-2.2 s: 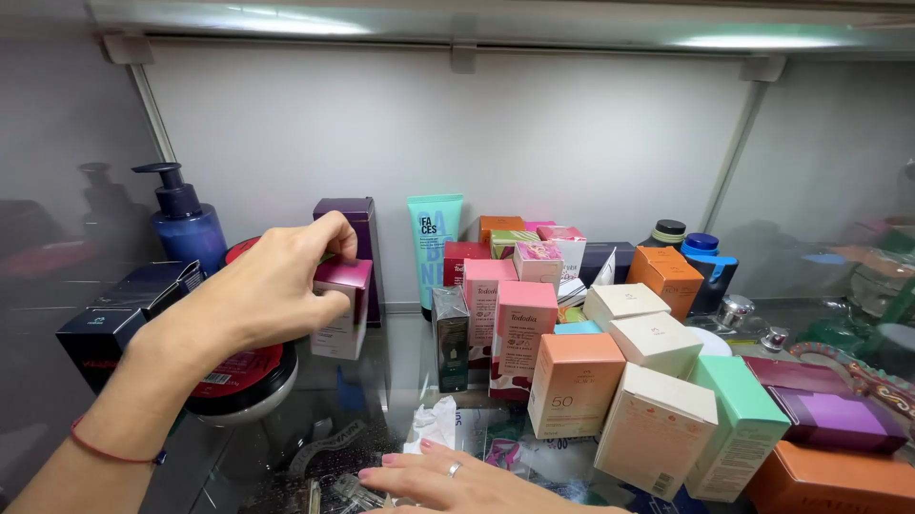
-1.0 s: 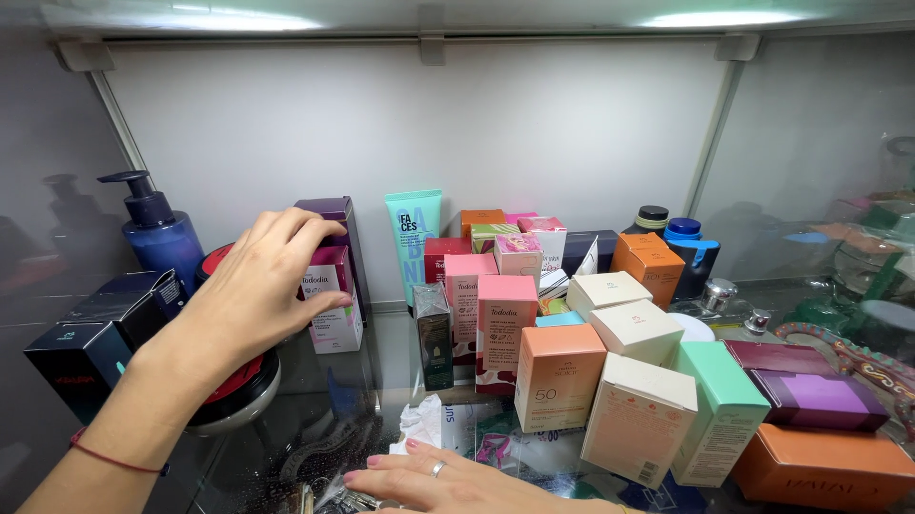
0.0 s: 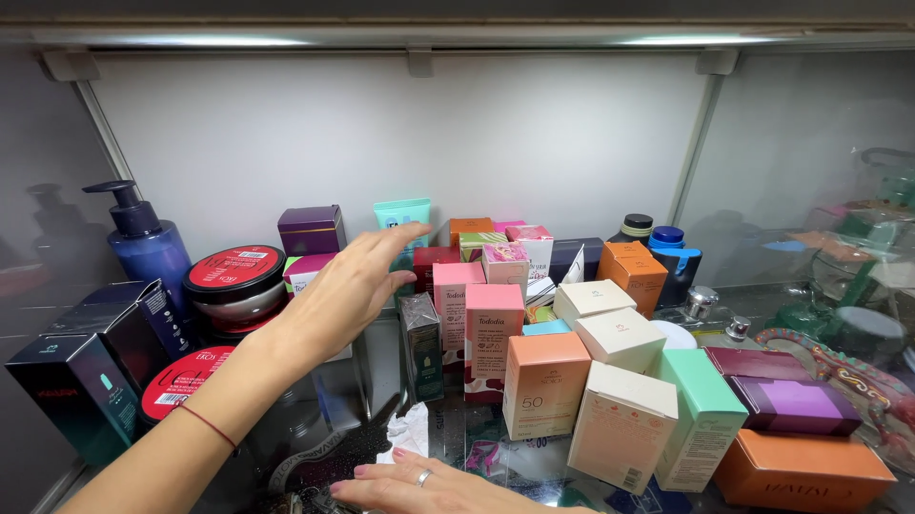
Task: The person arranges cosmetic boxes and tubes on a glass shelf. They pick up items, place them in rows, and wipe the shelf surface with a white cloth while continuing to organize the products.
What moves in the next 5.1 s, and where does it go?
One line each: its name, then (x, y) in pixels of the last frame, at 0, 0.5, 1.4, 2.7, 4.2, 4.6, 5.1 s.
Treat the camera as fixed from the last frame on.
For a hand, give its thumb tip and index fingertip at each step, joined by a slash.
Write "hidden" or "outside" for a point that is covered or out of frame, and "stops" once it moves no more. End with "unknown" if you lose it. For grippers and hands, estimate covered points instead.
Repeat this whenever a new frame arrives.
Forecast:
red Tododia box: (432, 267) (409, 276) (314, 334) (313, 340) (295, 295) stops
pink Tododia box: (493, 341) (493, 341) (493, 341) (493, 341) (470, 326) (380, 340) (326, 367)
left hand: (409, 280)/(425, 230) (390, 258)/(384, 220) (305, 336)/(320, 278) (278, 335)/(331, 299) (447, 333)/(412, 285) (363, 291)/(337, 227) (312, 352)/(329, 311)

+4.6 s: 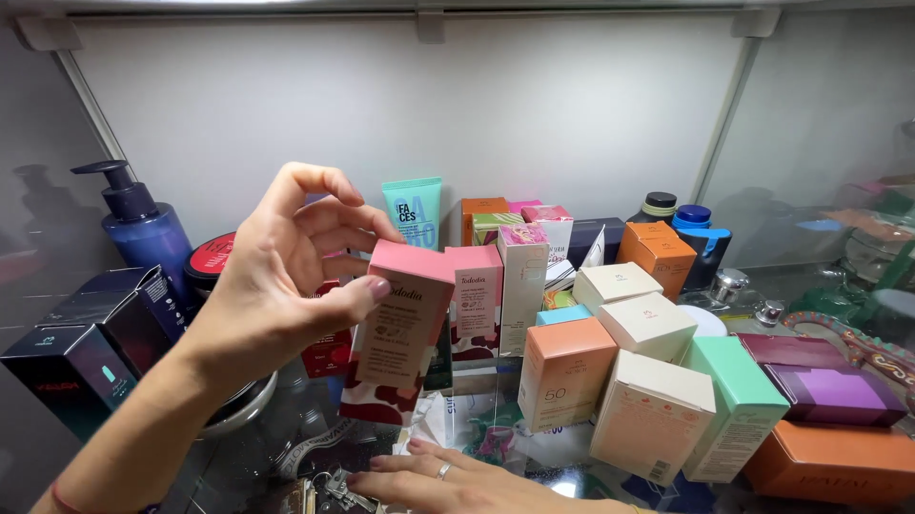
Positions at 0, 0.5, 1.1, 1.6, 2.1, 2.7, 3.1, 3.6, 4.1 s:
pink Tododia box: (397, 336) (340, 362) (306, 361) (299, 344) (315, 346) (310, 310) stops
pink Tododia box: (476, 303) (476, 303) (476, 303) (476, 303) (476, 303) (475, 308) (472, 251) (324, 391) (300, 389)
white cloth: (427, 421) (425, 424) (410, 430) (410, 427) (421, 426) stops
left hand: (380, 285)/(350, 214) (325, 348)/(342, 303) (302, 364)/(345, 287) (296, 352)/(336, 284) (297, 346)/(334, 298) (487, 305)/(453, 238) (456, 256)/(456, 156) (283, 409)/(311, 317) (269, 388)/(297, 330)
right hand: outside/(349, 480) outside/(357, 484) outside outside outside/(350, 493) outside outside outside outside

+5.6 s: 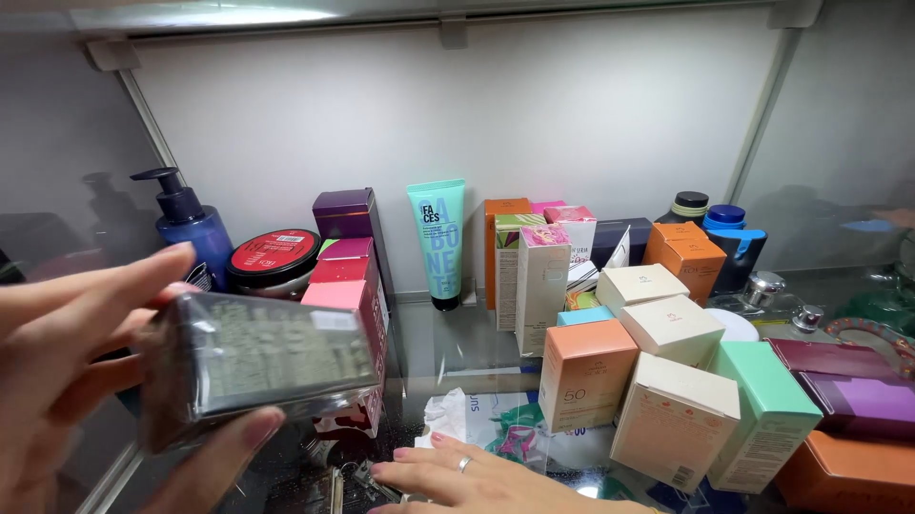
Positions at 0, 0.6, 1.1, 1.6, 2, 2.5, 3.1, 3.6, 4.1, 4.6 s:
dark cellophane-wrapped box: (257, 364) (120, 422) (134, 408) (134, 406) (102, 404) stops
teal FACES tube: (439, 243) (439, 243) (439, 243) (439, 243) (439, 243) (454, 253) (324, 425) (196, 406) (194, 391) (205, 384)
white cloth: (446, 418) (439, 419) (442, 420) (445, 418) (448, 419) (480, 400) (481, 394) (426, 340) (417, 305) (436, 319)
left hand: (275, 414)/(211, 251) (160, 402)/(88, 368) (162, 382)/(104, 370) (151, 379)/(96, 389) (345, 275)/(325, 243) (445, 213)/(438, 224) (278, 324)/(286, 336) (160, 331)/(172, 326) (270, 418)/(127, 366) (271, 419)/(159, 361)
right hand: outside/(375, 511) outside/(368, 513) outside/(374, 512) outside/(377, 509) outside/(381, 498) (438, 498)/(417, 446) (433, 465)/(456, 389) (408, 383)/(411, 342) (391, 342)/(395, 310) (403, 354)/(423, 313)

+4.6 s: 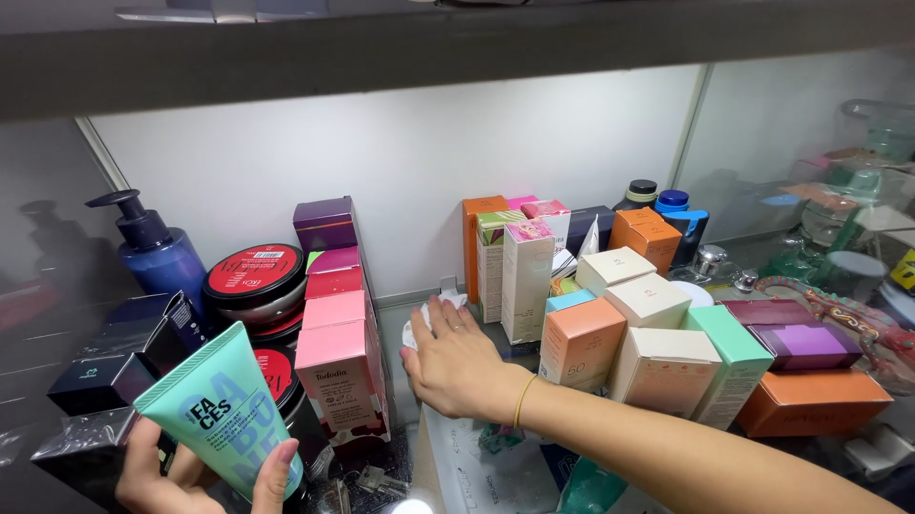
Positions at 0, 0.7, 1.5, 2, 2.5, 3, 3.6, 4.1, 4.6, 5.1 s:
teal FACES tube: (226, 414) (227, 414) (225, 417) (228, 410) (226, 413) (224, 411) (223, 412) (316, 372) (437, 318) (411, 279)
white cloth: (430, 317) (422, 405) (462, 405) (433, 405) (409, 370) (426, 376) (476, 398) (519, 438) (435, 418) (415, 412)
left hand: (296, 439)/(164, 397) (297, 441)/(183, 401) (293, 449)/(168, 419) (294, 445)/(171, 413) (293, 443)/(170, 410) (293, 441)/(173, 408) (293, 444)/(177, 411) unknown
right hand: (404, 355)/(416, 313) (426, 458)/(404, 408) (466, 465)/(445, 414) (439, 459)/(415, 413) (408, 423)/(392, 381) (416, 437)/(407, 384) (476, 462)/(458, 400) outside/(514, 481) (472, 508)/(424, 451) (439, 482)/(408, 441)

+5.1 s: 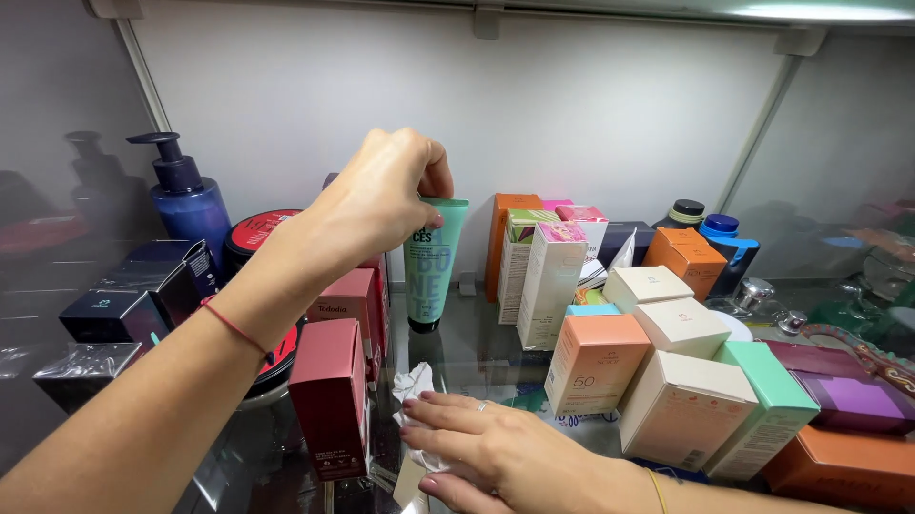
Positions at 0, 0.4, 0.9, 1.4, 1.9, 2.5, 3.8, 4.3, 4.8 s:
teal FACES tube: (432, 263) (414, 235) (411, 234) (423, 273) stops
tall cream box with pink floral top: (550, 286) (550, 286) (550, 286) (551, 293) (551, 294) (484, 309) (408, 278) (449, 257) (449, 260)
left hand: (428, 219)/(438, 207) (401, 190)/(419, 178) (403, 191)/(417, 161) (536, 239)/(543, 247) (568, 245)/(569, 233) (493, 279)/(519, 232) (395, 238)/(404, 219) (442, 236)/(453, 204) (441, 226)/(445, 211)

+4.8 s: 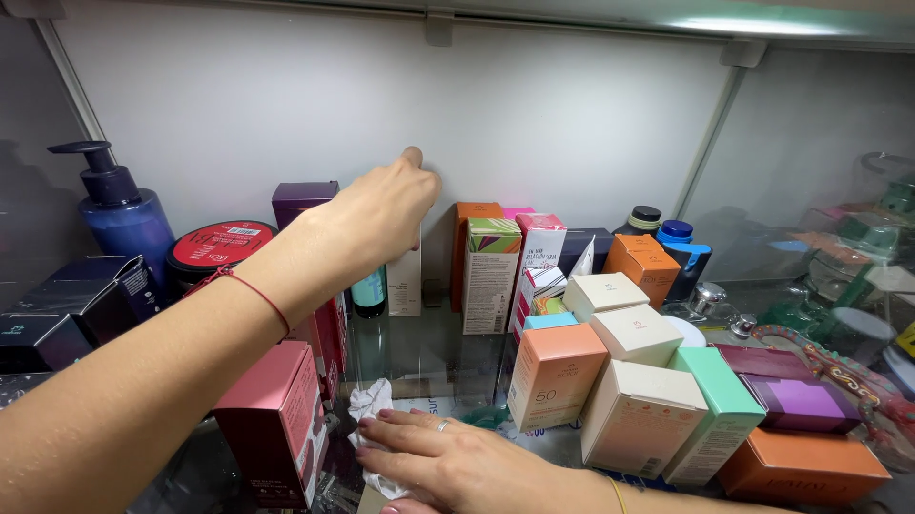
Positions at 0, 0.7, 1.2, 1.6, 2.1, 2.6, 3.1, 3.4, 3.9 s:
tall cream box with pink floral top: (405, 271) (410, 295) stops
green patterned box: (490, 276) (494, 289) (466, 303) (462, 302) (425, 283) (430, 280) (433, 304) stops
orange Tukumã box: (462, 254) (462, 254) (462, 254) (462, 254) (462, 254) (462, 254) (475, 267) (482, 276) (440, 321)
left hand: (396, 236)/(399, 221) (498, 257)/(507, 244) (477, 227)/(463, 233) (454, 298)/(460, 252) (435, 268)/(397, 225) (408, 277)/(399, 228) (489, 260)/(483, 214) (495, 267)/(482, 228) (451, 302)/(433, 262)

